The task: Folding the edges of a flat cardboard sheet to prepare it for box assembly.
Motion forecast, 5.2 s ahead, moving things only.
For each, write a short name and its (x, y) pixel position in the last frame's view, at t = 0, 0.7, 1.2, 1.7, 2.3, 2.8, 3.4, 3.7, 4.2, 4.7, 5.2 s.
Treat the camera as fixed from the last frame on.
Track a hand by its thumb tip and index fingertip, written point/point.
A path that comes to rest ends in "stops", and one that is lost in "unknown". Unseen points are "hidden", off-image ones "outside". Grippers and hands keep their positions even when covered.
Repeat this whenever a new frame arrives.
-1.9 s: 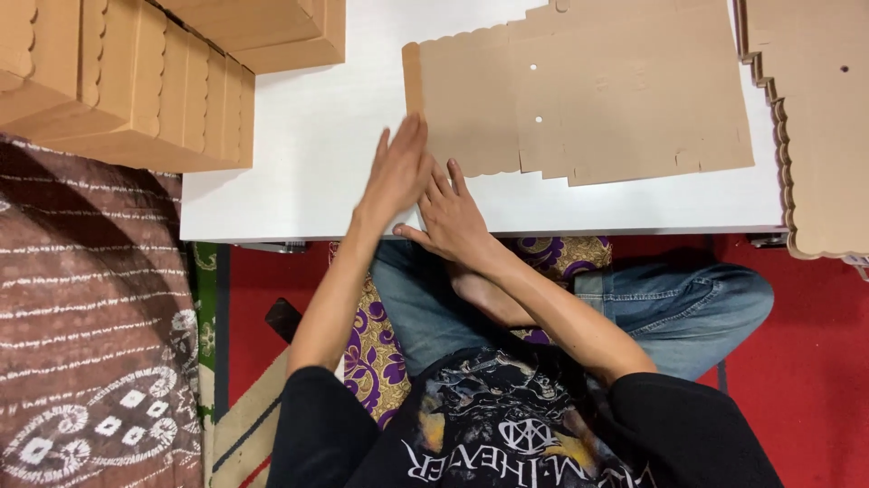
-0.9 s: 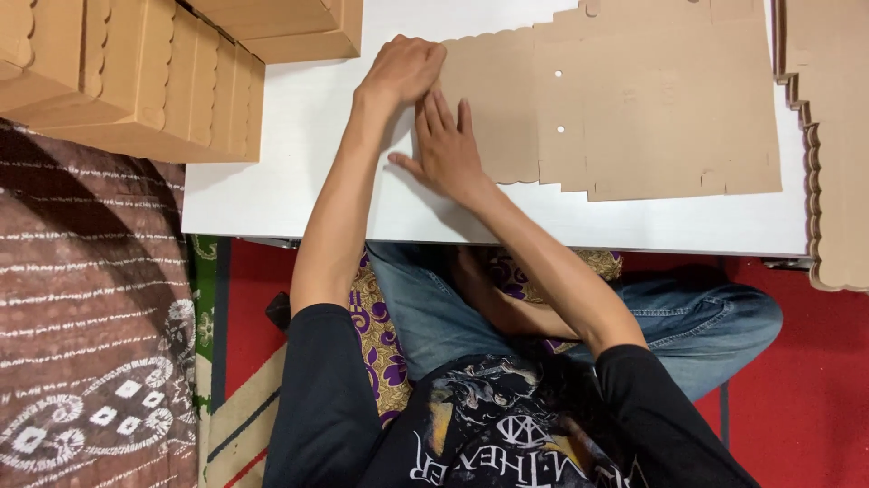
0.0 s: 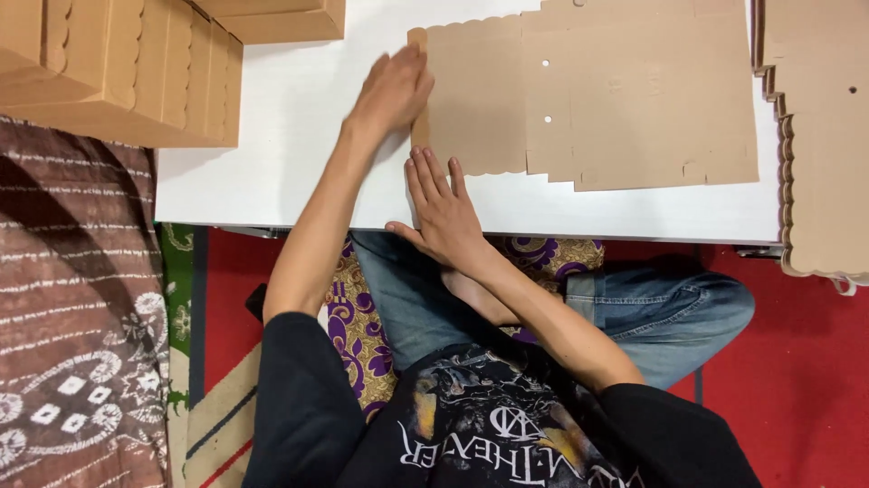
left hand: (423, 68)/(417, 81) (432, 139)/(429, 109) (420, 54)/(413, 76) (421, 55)/(413, 79) (419, 58)/(412, 80) (430, 173)/(432, 148) (427, 58)/(418, 76) (416, 45)/(402, 64) (419, 52)/(413, 74) (426, 122)/(427, 123) (431, 111)/(429, 106)
right hand: (386, 224)/(408, 161) (385, 223)/(405, 167) (387, 222)/(409, 160) (381, 128)/(403, 81) (388, 232)/(411, 166) (396, 236)/(405, 176) (391, 230)/(411, 168) (381, 182)/(412, 126) (375, 149)/(411, 90) (384, 214)/(410, 157) (386, 216)/(414, 158)

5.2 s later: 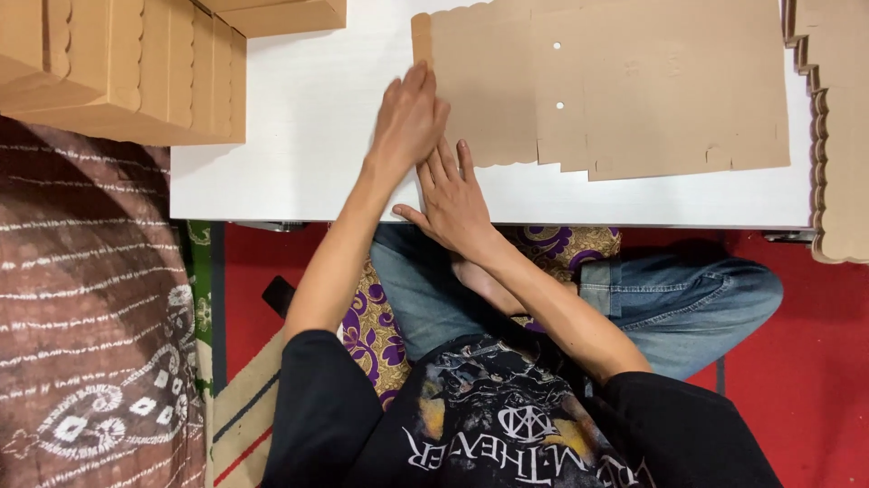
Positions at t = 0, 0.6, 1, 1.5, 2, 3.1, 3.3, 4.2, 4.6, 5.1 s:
left hand: (434, 97)/(432, 92) (421, 14)/(401, 42) (425, 20)/(407, 46) (425, 69)/(420, 71) (432, 113)/(434, 91) (418, 26)/(413, 52) (419, 30)/(412, 51) (430, 100)/(428, 111) (421, 20)/(406, 50) (418, 26)/(402, 50)
right hand: (392, 207)/(418, 146) (376, 130)/(410, 71) (372, 135)/(408, 68) (385, 210)/(411, 146) (390, 207)/(410, 148) (373, 113)/(406, 66) (375, 159)/(409, 92) (387, 207)/(416, 153) (385, 192)/(412, 131) (369, 120)/(403, 56)

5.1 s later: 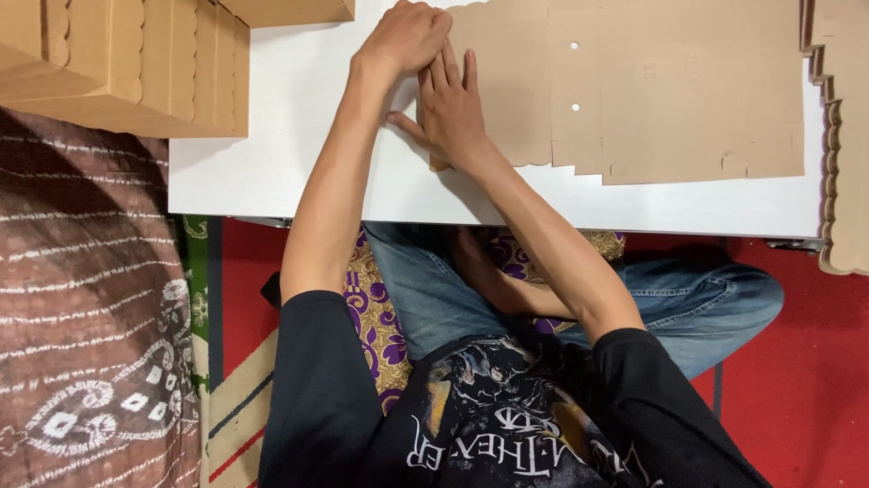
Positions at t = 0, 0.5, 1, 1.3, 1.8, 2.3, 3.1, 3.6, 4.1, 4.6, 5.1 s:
left hand: (437, 19)/(419, 43) (439, 22)/(428, 46) (454, 137)/(448, 108) (448, 88)/(450, 69) (443, 36)/(437, 63) (457, 66)/(453, 48) (451, 112)/(455, 89) (448, 81)/(449, 59) (436, 21)/(419, 49) (435, 27)/(424, 54) (448, 115)/(444, 94)
right hand: (383, 113)/(420, 49) (395, 205)/(425, 138) (403, 206)/(416, 144) (401, 205)/(428, 144) (405, 179)/(432, 118) (408, 137)/(431, 80) (411, 195)/(435, 135) (409, 199)/(436, 135) (396, 138)/(424, 74) (394, 175)/(424, 109) (399, 210)/(423, 150)

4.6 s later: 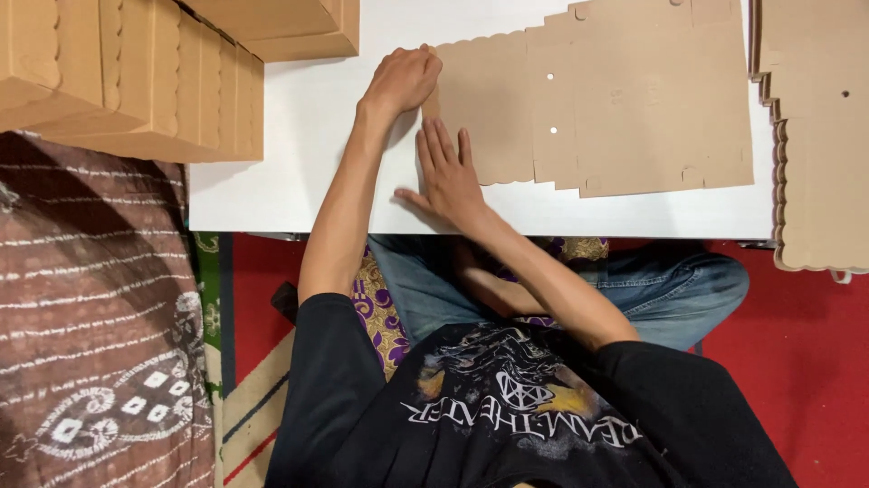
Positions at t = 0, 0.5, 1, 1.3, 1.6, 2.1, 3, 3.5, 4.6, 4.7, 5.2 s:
left hand: (428, 58)/(418, 81) (441, 135)/(437, 116) (441, 116)/(440, 110) (437, 69)/(428, 89) (435, 72)/(429, 86) (430, 61)/(422, 78) (438, 88)/(435, 103) (453, 178)/(449, 154) (431, 61)/(424, 80) (429, 60)/(432, 69) (431, 73)/(433, 53)
right hand: (393, 189)/(419, 130) (399, 221)/(419, 166) (403, 219)/(425, 164) (405, 227)/(424, 170) (410, 248)/(428, 189) (392, 135)/(415, 80) (403, 230)/(424, 173) (418, 230)/(418, 185) (391, 140)/(412, 88) (399, 125)/(409, 85) (400, 228)/(422, 166)

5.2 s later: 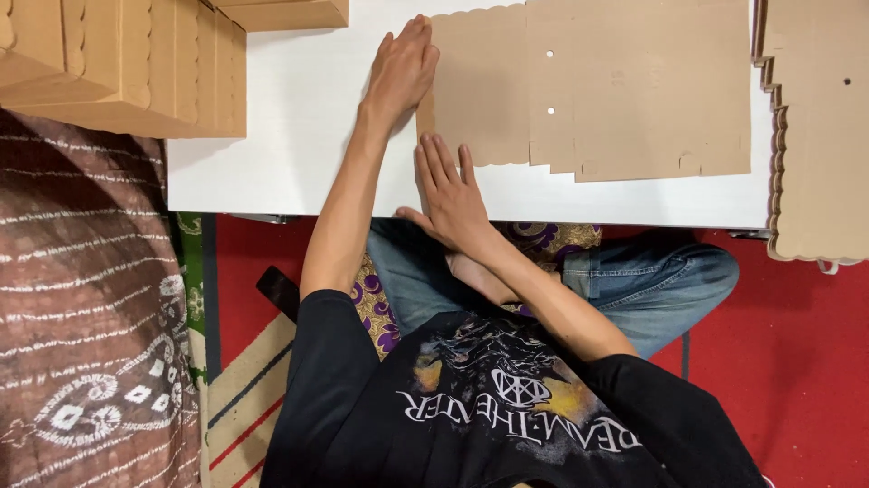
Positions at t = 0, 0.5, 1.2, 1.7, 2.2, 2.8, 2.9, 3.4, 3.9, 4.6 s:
flat die-cut cardboard box sheet: (592, 83) (593, 84) (597, 64) (598, 64) (601, 59) (596, 63) (594, 63) (587, 82) (593, 87) (594, 91)
left hand: (427, 47)/(430, 25) (442, 146)/(440, 118) (441, 121)/(445, 103) (412, 129)/(431, 95) (420, 143)/(434, 108) (415, 137)/(412, 115) (415, 133)/(408, 115) (409, 123)/(410, 123) (437, 166)/(429, 141) (464, 200)/(434, 142)
right hand: (394, 209)/(417, 145) (399, 209)/(411, 158) (420, 180)/(429, 133) (426, 170)/(439, 123) (427, 164)/(444, 125) (435, 158)/(447, 128) (437, 156)/(447, 127) (443, 146)/(449, 139) (446, 129)/(457, 124) (478, 189)/(509, 136)

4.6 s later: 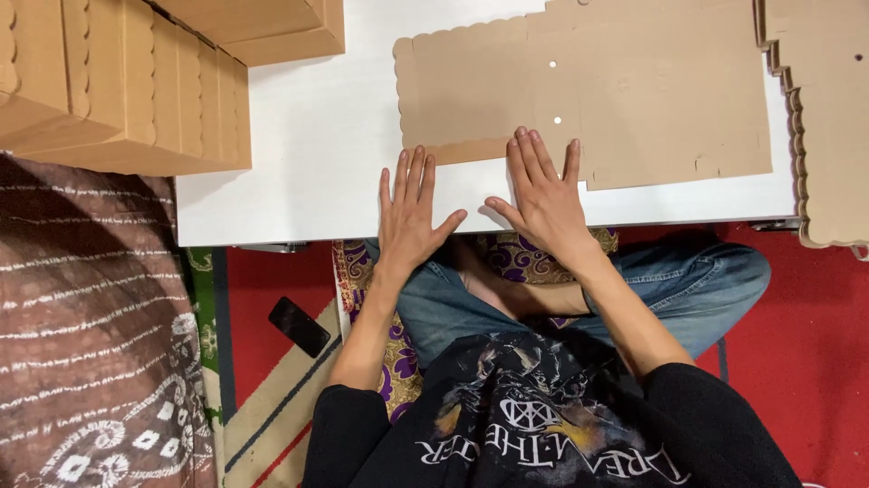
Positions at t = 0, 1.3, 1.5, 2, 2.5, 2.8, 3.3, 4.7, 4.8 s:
left hand: (470, 211)/(434, 156) (463, 240)/(442, 165) (480, 238)/(441, 163) (525, 208)/(502, 161) (487, 204)/(465, 160) (461, 207)/(436, 163) stops
right hand: (482, 198)/(510, 143) (469, 238)/(498, 158) (477, 240)/(511, 156) (499, 246)/(510, 158) (490, 239)/(510, 158) (480, 238)/(511, 157) (437, 248)/(438, 162) (493, 240)/(500, 157) (487, 240)/(501, 156)

